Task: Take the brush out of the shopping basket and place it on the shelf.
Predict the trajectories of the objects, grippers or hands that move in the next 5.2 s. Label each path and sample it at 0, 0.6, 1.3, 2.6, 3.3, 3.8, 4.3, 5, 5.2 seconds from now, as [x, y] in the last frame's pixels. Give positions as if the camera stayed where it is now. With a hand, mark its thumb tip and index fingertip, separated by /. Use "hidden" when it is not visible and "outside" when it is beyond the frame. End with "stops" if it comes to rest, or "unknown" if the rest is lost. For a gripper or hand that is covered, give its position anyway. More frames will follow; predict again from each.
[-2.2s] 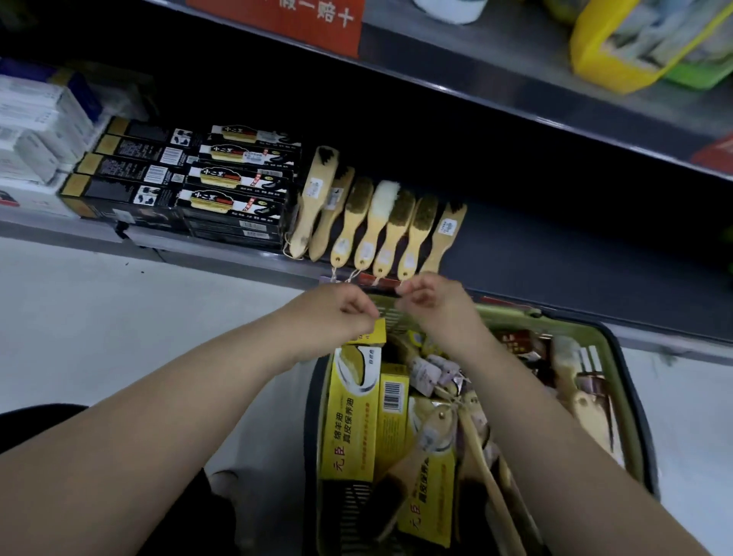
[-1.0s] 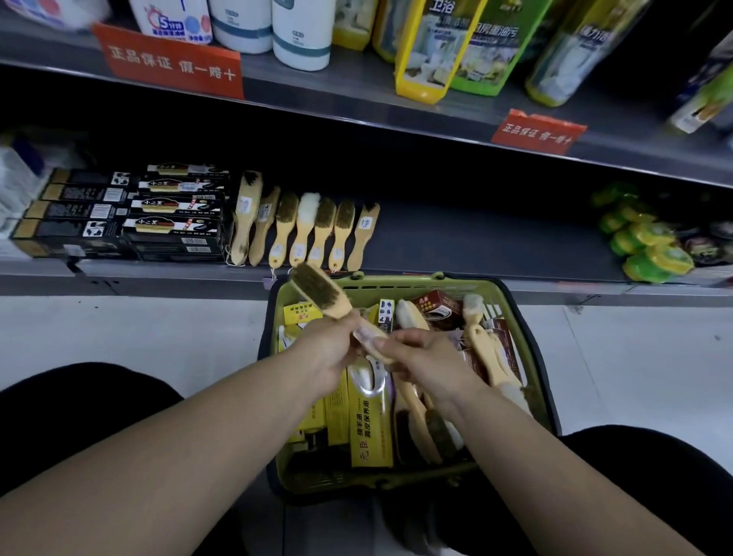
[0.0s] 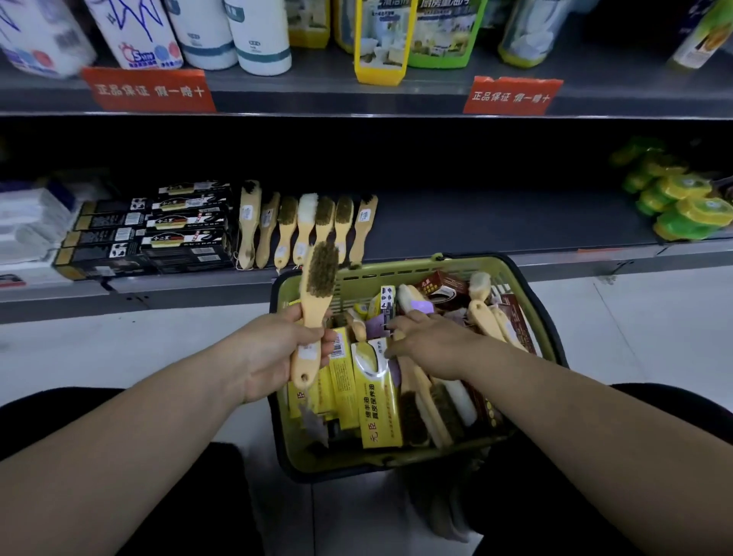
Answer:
wooden shoe brush: [314, 312] [292, 318] [295, 296] [266, 287] [282, 302] [237, 279] [208, 269] [155, 222] [119, 236]
wooden shoe brush: [428, 401] [409, 266] [340, 312] [299, 269] [310, 291] [266, 266] [240, 252] [195, 212] [159, 231]
wooden shoe brush: [409, 407] [409, 407] [409, 407] [385, 299] [319, 299] [284, 285] [261, 267] [200, 213] [159, 225]
wooden shoe brush: [457, 395] [457, 395] [457, 395] [457, 395] [457, 395] [433, 396] [363, 255] [277, 214] [266, 217]
left hand: [324, 334]/[337, 316] [286, 297]/[313, 314] [340, 308]/[338, 303] [302, 311]/[302, 283] [337, 319]/[336, 309] [300, 292]/[290, 288] [283, 272]/[269, 273] [237, 225]/[229, 231] [198, 235]/[186, 240]
right hand: [424, 352]/[386, 352] [403, 296]/[413, 279] [329, 316]/[320, 346] [421, 273]/[424, 289] [320, 344]/[327, 344] [437, 354]/[421, 352] [389, 261]/[391, 270] [299, 225]/[278, 240] [283, 226]/[261, 237]

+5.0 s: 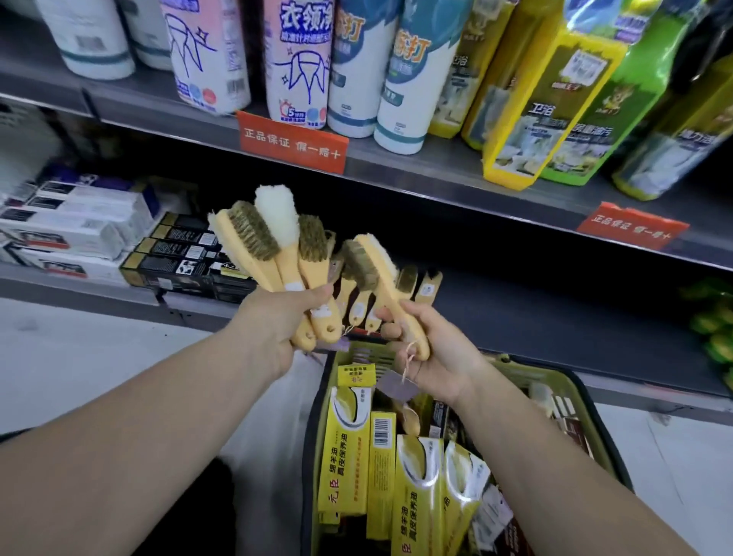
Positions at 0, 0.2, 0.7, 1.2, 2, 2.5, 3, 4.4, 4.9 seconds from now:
wooden shoe brush: [263, 271] [220, 273] [200, 259] [245, 267] [258, 271] [265, 273] [279, 273] [367, 275] [404, 289]
wooden shoe brush: [287, 259] [242, 265] [223, 249] [266, 257] [277, 262] [292, 263] [392, 277] [378, 280] [378, 280]
wooden shoe brush: [318, 277] [268, 275] [245, 254] [284, 262] [348, 282] [332, 275] [332, 275] [332, 275] [363, 259]
wooden shoe brush: [389, 293] [361, 285] [336, 265] [330, 278] stops
left hand: [333, 288]/[323, 292] [289, 287]/[276, 288] [268, 271]/[257, 276] [298, 283]/[289, 287] [288, 289]/[295, 277] [300, 294]/[300, 287] [300, 268]/[304, 285] [369, 286]/[368, 281] [365, 291]/[367, 276]
right hand: [394, 302]/[372, 314] [365, 293]/[343, 299] [330, 276]/[335, 280] [328, 283]/[347, 282] [353, 290]/[353, 291] [329, 252]/[322, 262] [383, 288]/[385, 289] [377, 276]/[368, 286] [399, 298]/[395, 296]

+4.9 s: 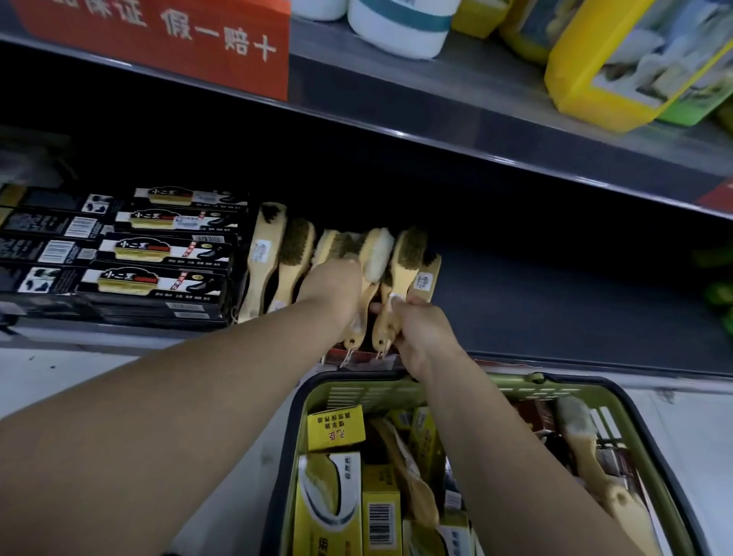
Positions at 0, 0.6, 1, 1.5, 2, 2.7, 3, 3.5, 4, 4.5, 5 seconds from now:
wooden shoe brush: [399, 287] [378, 288] [421, 304] stops
wooden shoe brush: [339, 254] [324, 272] [319, 288] stops
wooden shoe brush: [407, 470] [407, 470] [407, 470] [442, 478] [410, 443] [480, 427] [432, 407] [507, 469] [425, 430] [441, 440] [445, 432]
wooden shoe brush: hidden hidden hidden hidden [567, 537] [513, 476] [575, 476] [661, 519] [499, 483] [526, 479] [537, 488]
wooden shoe brush: [632, 518] [632, 518] [632, 518] [632, 518] [632, 518] [632, 518] [632, 518] [632, 518] [632, 518] outside [578, 428]
left hand: [343, 292]/[345, 270] [342, 299]/[332, 287] [397, 377]/[394, 355] [443, 545]/outside [478, 535]/[477, 514] [537, 526]/[527, 483] [506, 491]/[515, 461] [665, 548]/[656, 530] [529, 523]/[504, 489] [543, 492]/[533, 513] [597, 511]/[552, 478]
right hand: [391, 299]/[386, 296] [359, 308]/[381, 294] [390, 351]/[394, 347] [498, 498]/[493, 510] outside [551, 517]/[541, 498] [589, 509]/[563, 489] [660, 503]/[590, 537] [607, 407]/[603, 428] [626, 510]/[641, 496] outside

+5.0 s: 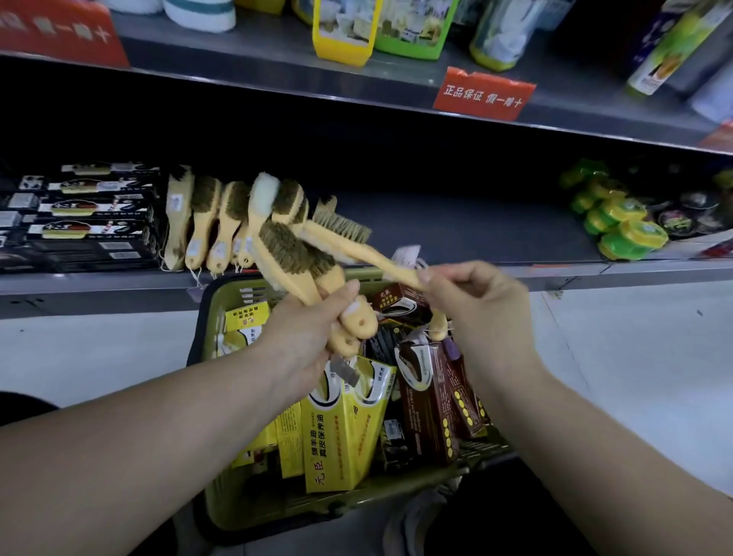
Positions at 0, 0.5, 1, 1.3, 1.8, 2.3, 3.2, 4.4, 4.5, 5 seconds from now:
wooden shoe brush: [302, 287] [310, 268] [306, 285] [310, 290] [308, 270] [287, 271] [285, 260] [174, 224] stops
wooden shoe brush: [337, 289] [339, 272] [332, 280] hidden hidden hidden [335, 292] hidden hidden hidden
wooden shoe brush: [361, 252] [368, 255] [358, 281] [349, 287] [349, 263] [328, 272] [321, 264] [190, 203] stops
wooden shoe brush: [484, 380] [486, 385] [488, 388] [479, 325] [380, 263] [348, 276] [341, 260] [213, 206] stops
wooden shoe brush: [438, 324] [438, 324] [438, 324] [438, 324] [438, 324] [438, 324] [419, 249] [303, 231] [303, 236] [304, 226]
left hand: [357, 284]/[350, 285] [371, 272]/[359, 275] [371, 296]/[351, 305] [364, 295]/[360, 304] [367, 283]/[376, 287] [353, 293]/[339, 290] [350, 274]/[332, 276] [224, 235]/[230, 231] stops
right hand: [421, 270]/[425, 276] [366, 330]/[376, 298] [451, 340]/[468, 319] [475, 295]/[499, 297] [370, 291]/[367, 272] [390, 349]/[394, 346] [424, 266]/[397, 273] [287, 241]/[299, 248] [287, 244]/[294, 254] [290, 235]/[294, 242]

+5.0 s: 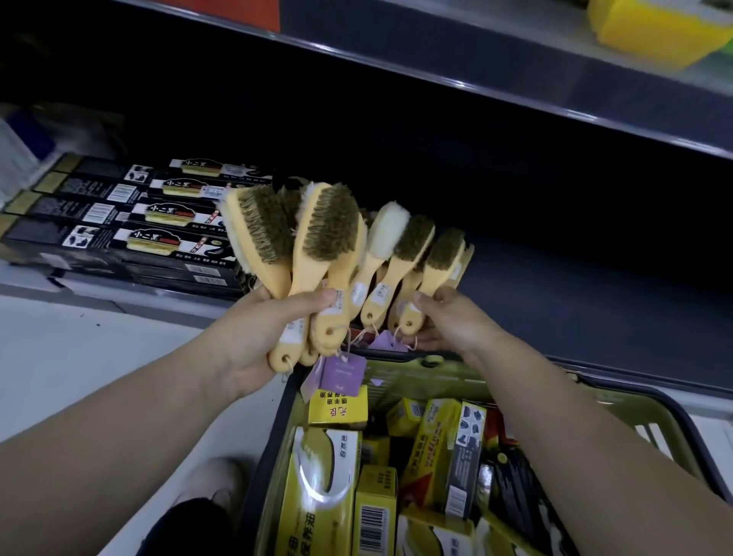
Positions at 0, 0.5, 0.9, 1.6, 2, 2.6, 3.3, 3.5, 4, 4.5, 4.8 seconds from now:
wooden shoe brush: [273, 273] [293, 258] [255, 239] [153, 229] [167, 229] [181, 226] [193, 237] [206, 241] [234, 251] [268, 254] [280, 250]
wooden shoe brush: hidden hidden hidden [220, 282] [246, 239] [304, 236] [295, 235] stops
wooden shoe brush: [309, 275] [326, 262] [295, 242] [194, 232] [212, 234] [221, 232] [232, 246] [241, 247] [319, 226] [330, 242] [329, 242]
wooden shoe brush: [340, 281] [357, 261] [337, 252] [275, 232] [266, 233] stops
left hand: [339, 301]/[345, 292] [361, 283]/[364, 282] [326, 267]/[330, 259] [216, 259]/[218, 243] [233, 262]/[242, 253] [216, 228]/[222, 227] [222, 243]/[233, 242] [233, 255]/[245, 242] [247, 258]/[270, 252] [267, 291]/[289, 266] [283, 285]/[287, 248]
right hand: [411, 291]/[413, 301] [420, 287]/[442, 296] [326, 285]/[326, 282] [258, 264]/[279, 255] [210, 289]/[206, 286] [285, 266]/[292, 266] [273, 264]/[281, 299] [266, 273]/[286, 300] [303, 254]/[307, 248] [312, 260]/[333, 259] [318, 243]/[312, 267]

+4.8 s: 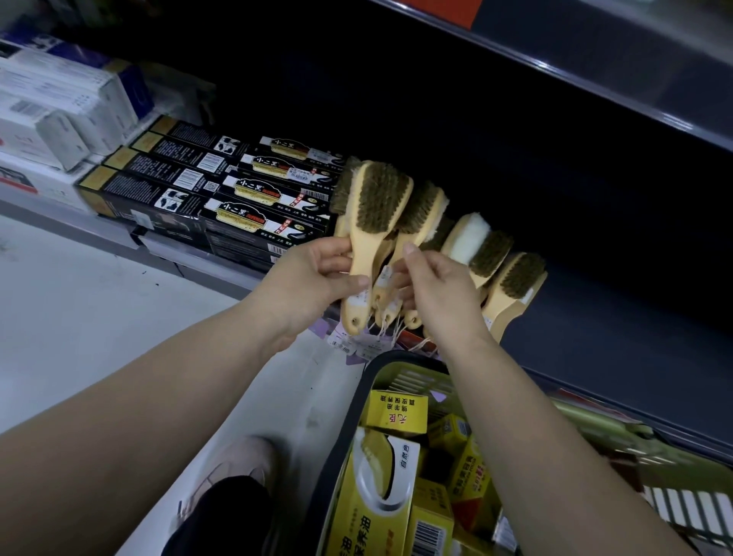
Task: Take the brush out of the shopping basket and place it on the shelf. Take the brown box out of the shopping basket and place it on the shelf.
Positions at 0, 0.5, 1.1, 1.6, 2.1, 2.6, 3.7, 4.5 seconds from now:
wooden shoe brush: [366, 246] [465, 248] [444, 255] stops
brown shoe polish box: hidden hidden outside outside outside outside [568, 519] [637, 551]
left hand: [366, 282]/[373, 245] [405, 310]/[412, 287] [450, 374]/[467, 353] outside/[577, 549] outside outside/[712, 550] [655, 491]/outside outside
right hand: [404, 245]/[392, 267] [455, 265]/[453, 267] [453, 290]/[460, 306] [586, 532]/[577, 500] outside outside outside outside

